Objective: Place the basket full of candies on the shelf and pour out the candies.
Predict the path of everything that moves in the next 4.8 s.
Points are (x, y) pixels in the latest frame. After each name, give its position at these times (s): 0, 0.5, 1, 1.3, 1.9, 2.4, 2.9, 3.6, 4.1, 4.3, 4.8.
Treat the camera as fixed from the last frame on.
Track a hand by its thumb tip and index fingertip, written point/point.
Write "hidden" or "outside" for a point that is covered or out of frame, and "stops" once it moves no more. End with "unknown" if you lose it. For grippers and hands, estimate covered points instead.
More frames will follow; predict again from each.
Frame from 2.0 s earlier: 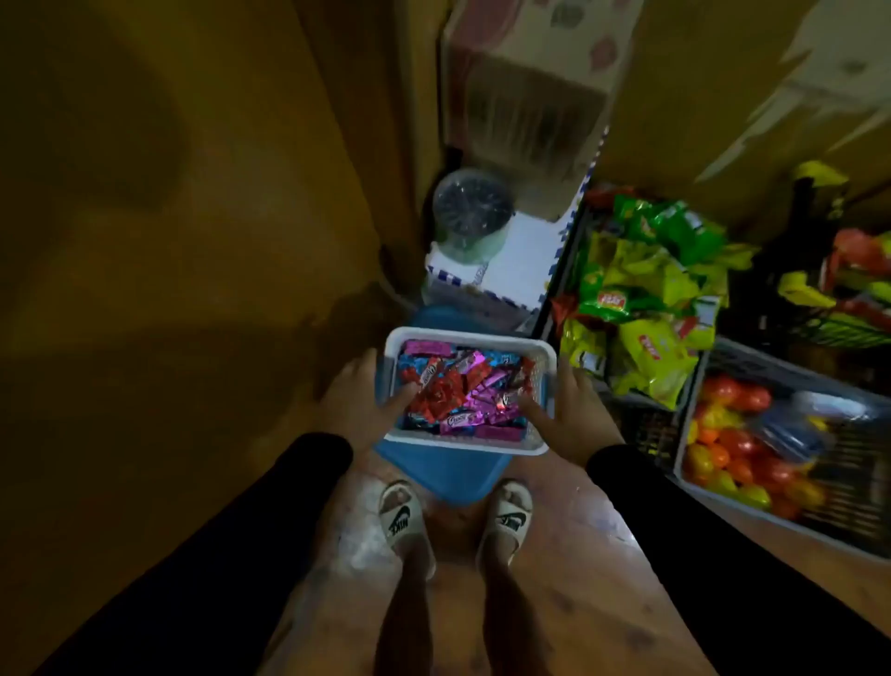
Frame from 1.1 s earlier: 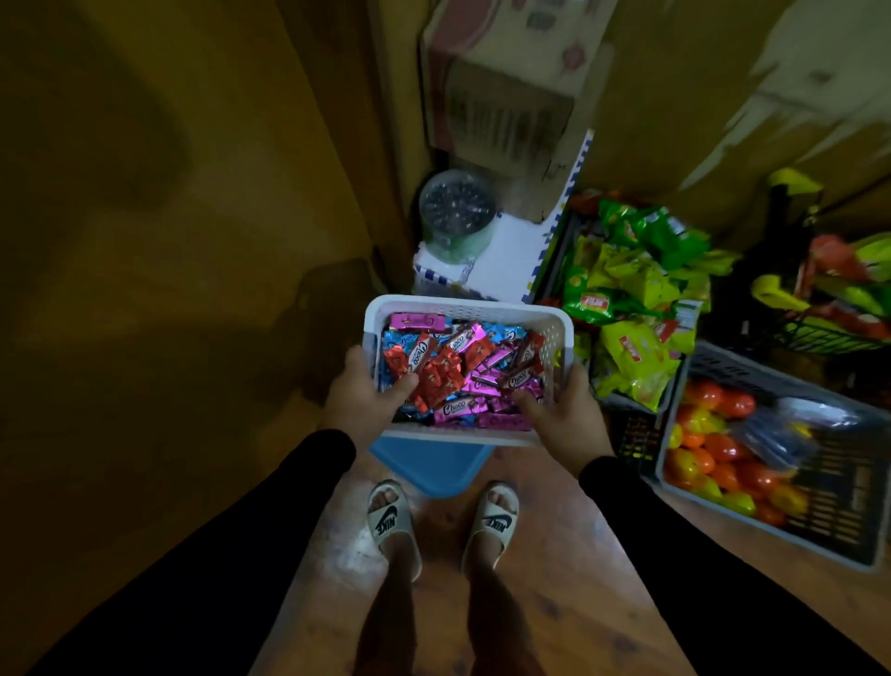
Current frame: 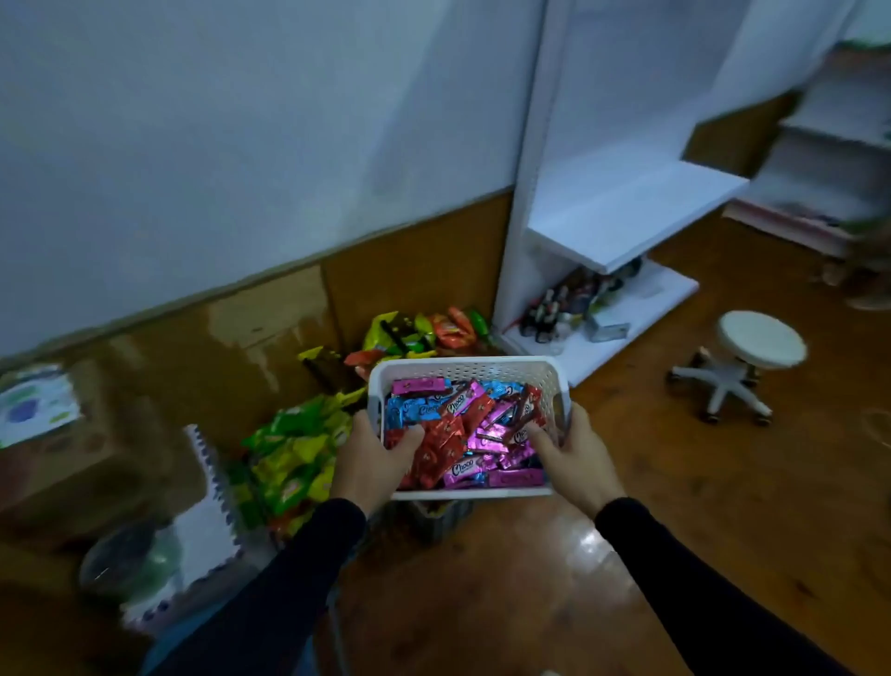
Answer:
white perforated plastic basket: (469, 426) (663, 358) (709, 263) (728, 235) (751, 189) (766, 168) (733, 152) (696, 155) (681, 177) (675, 169) (673, 162)
heap of assorted wrapped candies: (465, 433) (660, 362) (705, 267) (725, 238) (748, 192) (763, 171) (730, 155) (695, 158) (680, 181) (674, 172) (675, 165)
left hand: (418, 421)/(385, 419) (621, 348)/(590, 344) (678, 253)/(653, 253) (701, 228)/(677, 226) (727, 185)/(709, 186) (746, 164)/(729, 165) (715, 150)/(701, 151) (686, 158)/(670, 168) (673, 179)/(658, 188) (666, 171)/(654, 177) (662, 164)/(651, 165)
right hand: (529, 423)/(548, 411) (715, 359)/(728, 349) (752, 265)/(765, 263) (763, 234)/(772, 236) (777, 188)/(784, 189) (787, 167)/(792, 169) (750, 149)/(753, 153) (704, 147)/(701, 150) (687, 170)/(685, 171) (683, 165)/(681, 165) (683, 154)/(679, 157)

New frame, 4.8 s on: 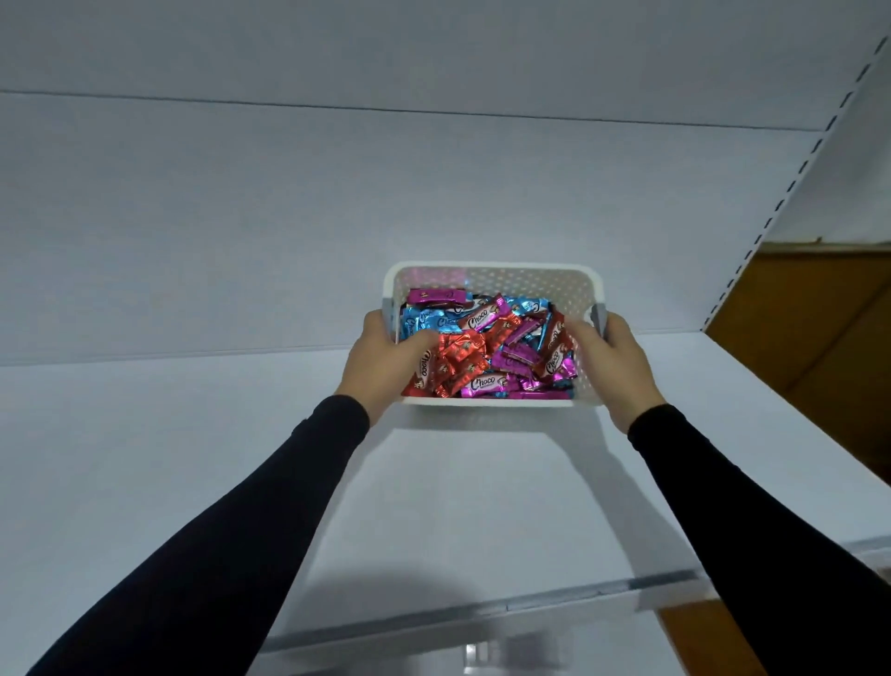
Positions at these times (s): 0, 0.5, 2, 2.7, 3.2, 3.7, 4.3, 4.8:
white perforated plastic basket: (493, 334) (547, 337) (620, 326) (624, 319) (600, 371) (603, 369) (631, 313) (753, 339)
heap of assorted wrapped candies: (487, 348) (528, 341) (582, 390) (575, 402) (565, 422) stops
left hand: (435, 329)/(407, 319) (481, 338)/(459, 308) (517, 274)/(542, 295) (524, 313)/(539, 322) (530, 388)/(519, 351) (539, 401)/(518, 338) (557, 336)/(524, 286) (684, 322)/(661, 265)
right hand: (572, 316)/(575, 321) (602, 328)/(627, 322) (747, 363)/(684, 345) (683, 359)/(697, 361) (656, 439)/(693, 380) (644, 437)/(687, 381) (692, 398)/(738, 343) (879, 395)/outside

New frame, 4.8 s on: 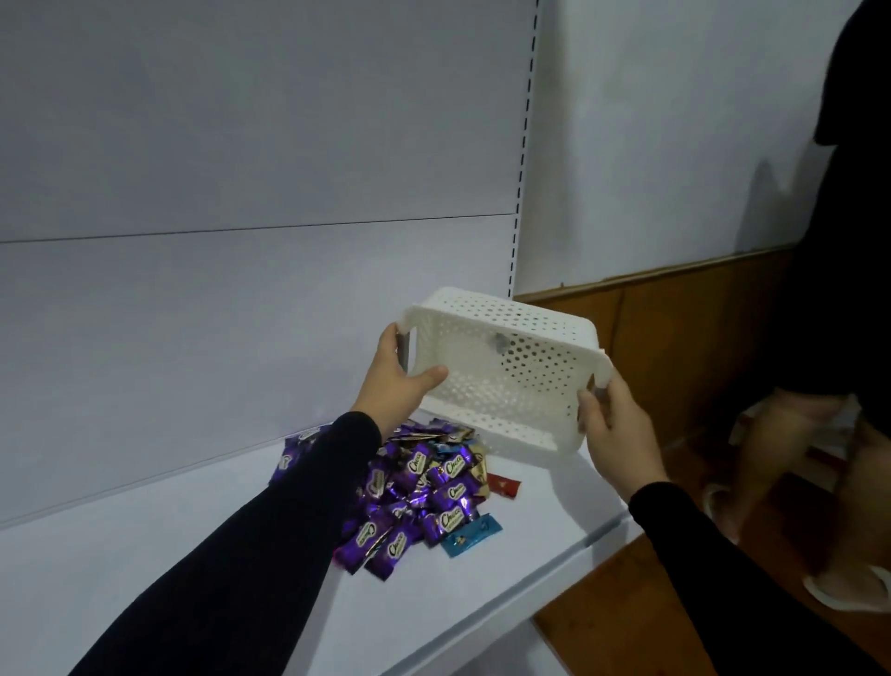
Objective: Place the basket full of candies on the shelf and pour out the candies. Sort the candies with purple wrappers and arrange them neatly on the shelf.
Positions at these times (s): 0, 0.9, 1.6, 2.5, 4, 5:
white perforated plastic basket: (501, 371) (522, 392) (511, 397) (529, 398) stops
purple wrapped candy: hidden hidden hidden (320, 490) outside outside
purple wrapped candy: hidden hidden hidden (390, 476) outside outside
left hand: (443, 371)/(416, 328) (464, 359)/(431, 345) (376, 410)/(356, 390) (345, 503)/(338, 465) outside (244, 529)/(242, 497)
right hand: (580, 392)/(581, 361) (585, 390)/(582, 382) (555, 381)/(581, 361) (373, 484)/(380, 454) outside (300, 486)/(303, 471)

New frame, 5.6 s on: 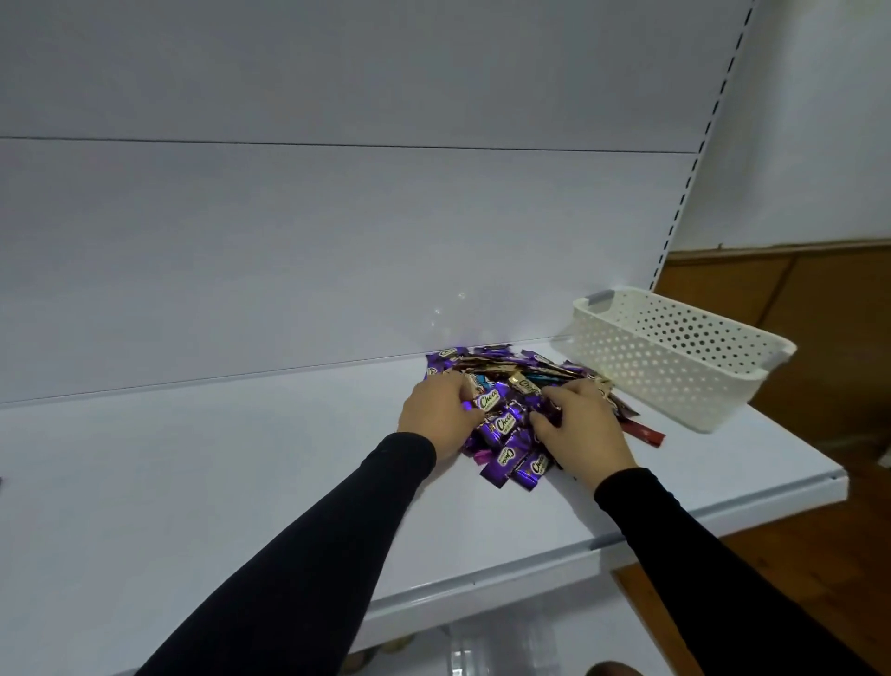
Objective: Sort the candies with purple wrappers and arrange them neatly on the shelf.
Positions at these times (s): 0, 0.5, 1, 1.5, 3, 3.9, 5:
pair of purple wrapped candies: (484, 401) (431, 402) (447, 398) (276, 390) outside outside hidden
purple wrapped candy: (543, 406) (526, 392) (510, 399) (371, 395) outside outside hidden
purple wrapped candy: hidden hidden hidden (347, 436) (347, 436) (322, 407) outside
purple wrapped candy: hidden hidden hidden hidden hidden (451, 406) outside
left hand: (478, 409)/(467, 404) (425, 401)/(426, 398) (451, 404)/(440, 387) (277, 406)/(279, 394) (339, 432)/(341, 404) (316, 412)/(327, 409) outside
right hand: (532, 413)/(543, 390) (521, 387)/(519, 372) (512, 391)/(509, 379) (379, 388)/(374, 387) (397, 427)/(400, 409) (447, 406)/(439, 400) outside

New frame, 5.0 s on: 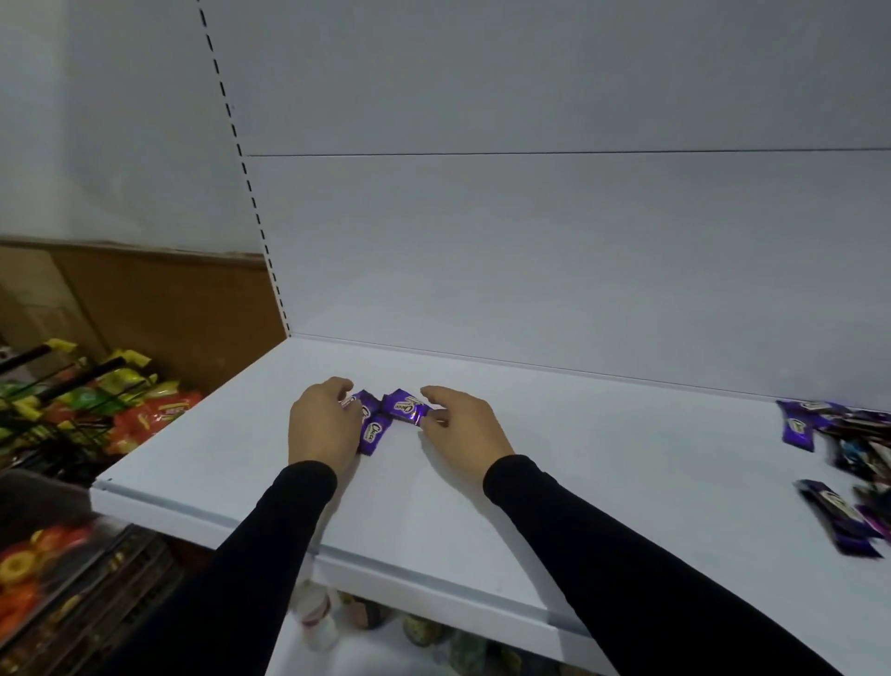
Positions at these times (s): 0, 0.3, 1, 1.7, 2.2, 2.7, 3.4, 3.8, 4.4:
purple wrapped candy: (406, 407) (418, 411) (445, 419) (445, 419) hidden hidden hidden hidden hidden
purple wrapped candy: (838, 507) (838, 507) (841, 510) (746, 457) (462, 408) (338, 414) hidden hidden hidden
purple wrapped candy: hidden hidden outside outside (592, 443) (409, 419) (410, 410) stops
left hand: (351, 396)/(345, 382) (463, 395)/(460, 383) (875, 519)/(841, 492) (750, 449)/(759, 453) (460, 411)/(466, 408) (319, 421)/(331, 408) (521, 421)/(519, 400) (804, 513)/(784, 475) (852, 543)/(856, 535)
right hand: (430, 417)/(423, 390) (546, 431)/(542, 408) outside outside (611, 451)/(596, 426) (414, 425)/(411, 423) (611, 450)/(611, 427) (886, 541)/(887, 511) outside

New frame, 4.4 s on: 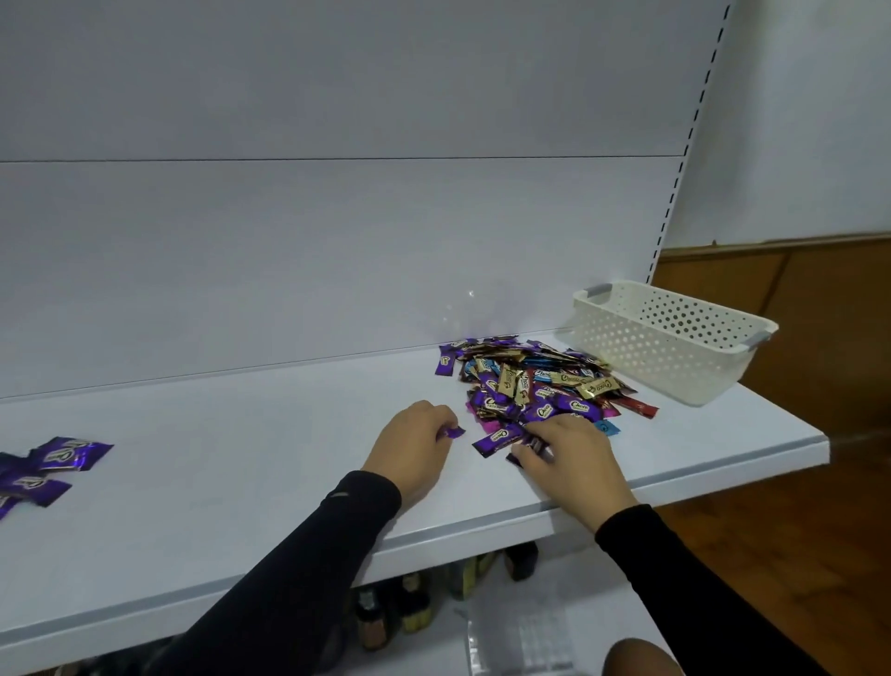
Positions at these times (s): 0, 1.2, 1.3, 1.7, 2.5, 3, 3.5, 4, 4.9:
purple wrapped candy: (448, 432) (156, 420) (70, 435) outside outside stops
purple wrapped candy: (526, 450) (267, 422) (202, 437) (56, 489) (58, 501) stops
purple wrapped candy: (498, 439) (498, 439) (498, 439) (498, 439) (498, 439) (498, 439) (503, 435) (504, 433) (381, 405)
purple wrapped candy: (574, 443) (574, 443) (574, 443) (574, 443) (574, 443) (574, 443) (575, 446) (569, 421) (469, 401)
left hand: (447, 428)/(456, 422) (162, 434)/(162, 431) (79, 447)/(80, 444) outside (295, 426)/(293, 403) (500, 432)/(491, 428) (500, 429)/(493, 420) (503, 428)/(491, 434) (373, 417)/(368, 417)
right hand: (512, 445)/(526, 426) (278, 420)/(272, 409) (216, 431)/(208, 421) (67, 476)/(67, 472) (379, 430)/(386, 406) (571, 438)/(586, 420) (565, 439)/(573, 428) (567, 416)/(571, 404) (477, 407)/(476, 404)

